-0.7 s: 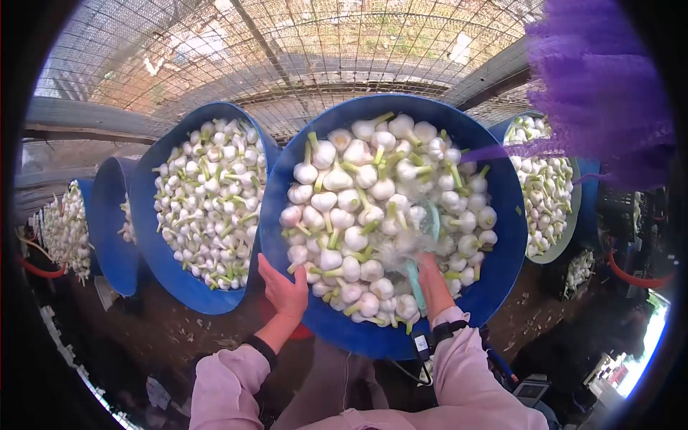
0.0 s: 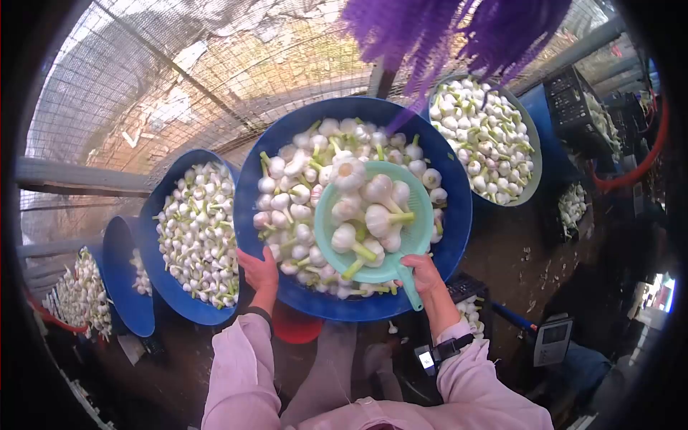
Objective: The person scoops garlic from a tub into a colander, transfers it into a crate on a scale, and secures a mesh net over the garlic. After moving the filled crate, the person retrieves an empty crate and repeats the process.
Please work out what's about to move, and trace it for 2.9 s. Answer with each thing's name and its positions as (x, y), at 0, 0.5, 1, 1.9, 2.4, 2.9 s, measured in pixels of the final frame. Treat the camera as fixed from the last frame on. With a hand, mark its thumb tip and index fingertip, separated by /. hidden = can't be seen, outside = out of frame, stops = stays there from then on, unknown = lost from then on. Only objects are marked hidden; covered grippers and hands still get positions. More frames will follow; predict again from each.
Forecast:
mint green plastic colander: (374, 223) (504, 348) (500, 353) (463, 249) (375, 198) (389, 220)
scoop of garlic bulbs: (369, 213) (505, 345) (487, 342) hidden hidden hidden
left hand: (265, 248)/(236, 249) (280, 268)/(246, 264) (348, 320)/(319, 308) (275, 274)/(250, 275) stops
right hand: (403, 260)/(396, 248) (500, 380)/(501, 370) (480, 373)/(501, 368) (452, 292)/(487, 265) (382, 223)/(393, 198) (386, 241)/(391, 229)

